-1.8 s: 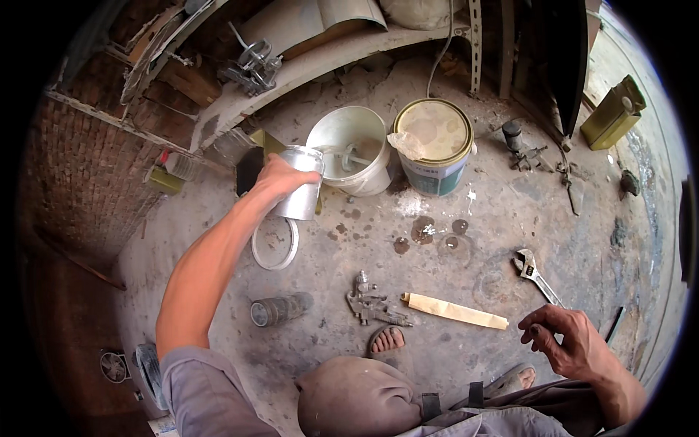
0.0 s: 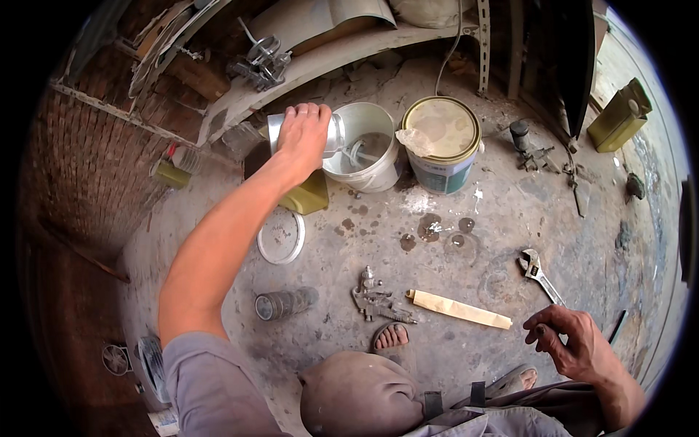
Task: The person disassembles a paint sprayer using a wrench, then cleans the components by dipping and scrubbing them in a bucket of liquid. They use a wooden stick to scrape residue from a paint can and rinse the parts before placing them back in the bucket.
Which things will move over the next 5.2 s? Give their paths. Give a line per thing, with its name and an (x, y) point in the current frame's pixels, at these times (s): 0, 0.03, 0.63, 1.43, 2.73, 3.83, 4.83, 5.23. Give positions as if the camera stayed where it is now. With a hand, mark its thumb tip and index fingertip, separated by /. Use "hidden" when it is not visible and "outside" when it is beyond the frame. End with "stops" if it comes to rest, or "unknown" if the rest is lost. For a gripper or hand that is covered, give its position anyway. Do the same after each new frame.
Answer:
silver metal sprayer cup: (307, 134) (307, 135) (323, 176) (317, 135) (363, 151) (368, 143) (374, 134) (374, 134)
left hand: (313, 151)/(318, 108) (317, 152)/(319, 108) (349, 202)/(294, 151) (340, 161)/(291, 114) (354, 168)/(341, 130) (372, 144)/(348, 129) (346, 132)/(342, 129) (353, 152)/(343, 127)
right hand: (542, 332)/(534, 328) (542, 332)/(534, 328) (541, 330)/(534, 327) (546, 328)/(536, 325) (550, 303)/(541, 306) stops

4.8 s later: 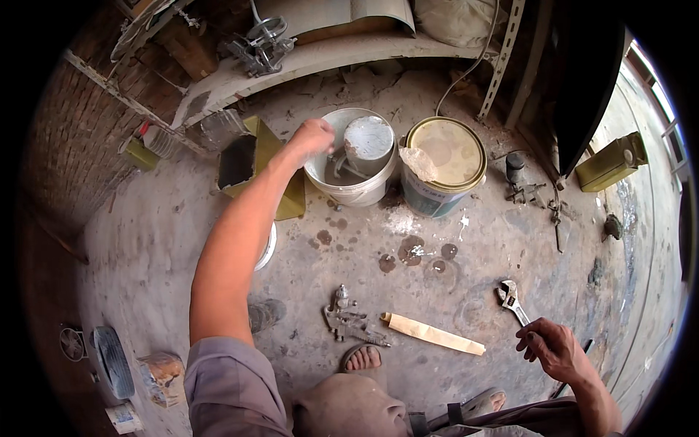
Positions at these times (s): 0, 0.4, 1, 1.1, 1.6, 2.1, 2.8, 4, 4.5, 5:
silver metal sprayer cup: (368, 144) (368, 144) (369, 132) (363, 127) (370, 139) (372, 145) stops
crumpled beige rag: (418, 164) (418, 164) (418, 164) (418, 164) (418, 164) (418, 164) (418, 164) (516, 139) (493, 198) (493, 198)
left hand: (339, 138)/(334, 133) (343, 161)/(335, 131) (373, 154)/(356, 105) (367, 145)/(346, 97) (373, 155)/(358, 109) (331, 150)/(333, 152) (341, 106)/(339, 98) (467, 144)/(452, 125) (282, 175)/(333, 168) (333, 175)/(333, 177)
right hand: (534, 336)/(525, 337) (537, 337)/(528, 338) (537, 338)/(528, 339) (536, 337)/(527, 338) (534, 335)/(525, 337) (534, 335)/(524, 337) (530, 335)/(522, 337) (533, 345)/(523, 344) (492, 267)/(479, 269) (458, 181)/(439, 177)

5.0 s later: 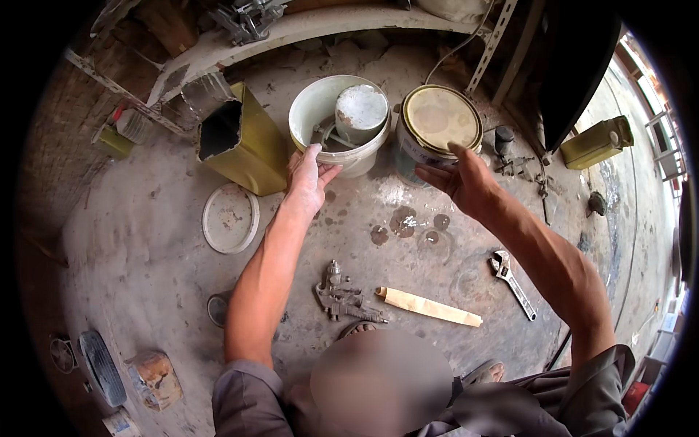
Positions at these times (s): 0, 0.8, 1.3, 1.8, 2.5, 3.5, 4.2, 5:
silver metal sprayer cup: (360, 113) (360, 113) (411, 208) (463, 199) (495, 234) (482, 194) stops
white plastic bucket: (340, 127) (393, 212) (393, 217) (404, 216) stops
lidded paint can with gold rim: (438, 133) (453, 137) stops
sprayer lid with siphon tube: (333, 137) (333, 137) (333, 137) (333, 137) (333, 137) (391, 228) (389, 229) (397, 244)
left hand: (317, 145)/(315, 148) (382, 260)/(364, 246) (389, 265)/(372, 252) (391, 264)/(376, 255) (387, 265)/(372, 256) (368, 226)/(367, 218) (380, 215)/(380, 212) (384, 215)/(387, 216)
right hand: (450, 148)/(429, 145) (452, 212)/(452, 169) (419, 223)/(410, 174) (503, 183)/(484, 163) (535, 200)/(497, 203) (416, 226)/(414, 221) (405, 246)/(408, 240) (408, 235)/(407, 235)

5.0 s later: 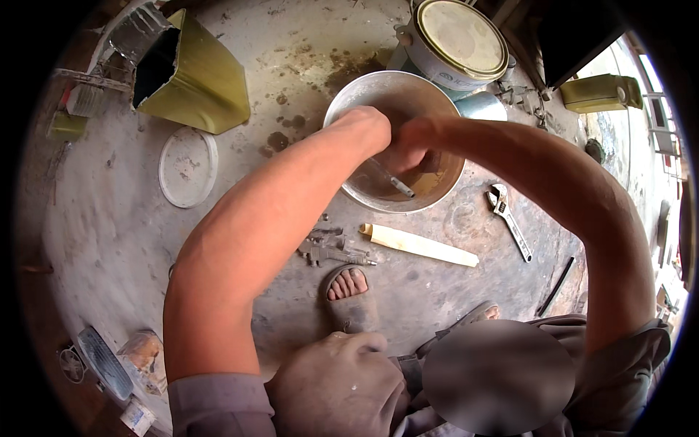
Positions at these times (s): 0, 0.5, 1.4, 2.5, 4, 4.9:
sprayer lid with siphon tube: (382, 173) (372, 158) hidden hidden (366, 141) (364, 151)
left hand: (366, 139)/(369, 140) (365, 142)/(359, 144) (375, 141)/(366, 141) (378, 131)/(377, 123) (361, 121)/(359, 132) (392, 138)/(381, 140)
right hand: (395, 162)/(393, 162) (394, 184)/(393, 183) (428, 161)/(417, 160) (434, 157)/(427, 153) (371, 144)/(379, 149) (402, 158)/(397, 148)

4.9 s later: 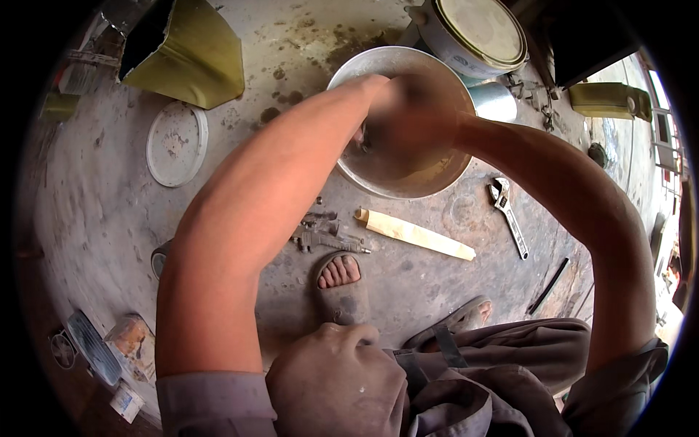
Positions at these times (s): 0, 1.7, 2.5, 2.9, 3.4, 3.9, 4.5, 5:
sprayer lid with siphon tube: (368, 133) (373, 135) (378, 129) (389, 128) (403, 126) (377, 129) (401, 131) (379, 133)
left hand: (399, 121)/(387, 123) (379, 112)/(373, 117) (376, 112)/(375, 110) (393, 102)/(387, 96) (391, 106)/(381, 100) (382, 110)/(373, 102) (396, 107)/(386, 98) (389, 116)/(381, 109)
right hand: (406, 144)/(401, 133) (403, 141)/(403, 139) (391, 162)/(377, 157) (373, 166)/(372, 172) (403, 137)/(401, 133) (412, 143)/(404, 138) (402, 120)/(396, 113) (372, 141)/(384, 133)

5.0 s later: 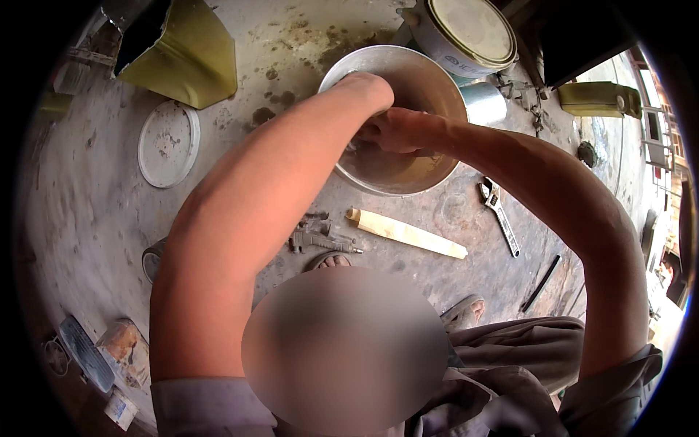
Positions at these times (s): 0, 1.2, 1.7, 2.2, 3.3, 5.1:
sprayer lid with siphon tube: (366, 135) (363, 136) (366, 139) (369, 137) (411, 135) (411, 135)
left hand: (376, 119)/(367, 111) (365, 121)/(361, 115) (373, 120)/(366, 113) (370, 110)/(365, 108) (399, 104)/(387, 110) (347, 76)/(379, 81)
right hand: (359, 144)/(371, 136) (361, 136)/(363, 132) (366, 143)/(355, 135) (391, 135)/(387, 134) (480, 180)/(468, 158) (319, 102)/(333, 95)

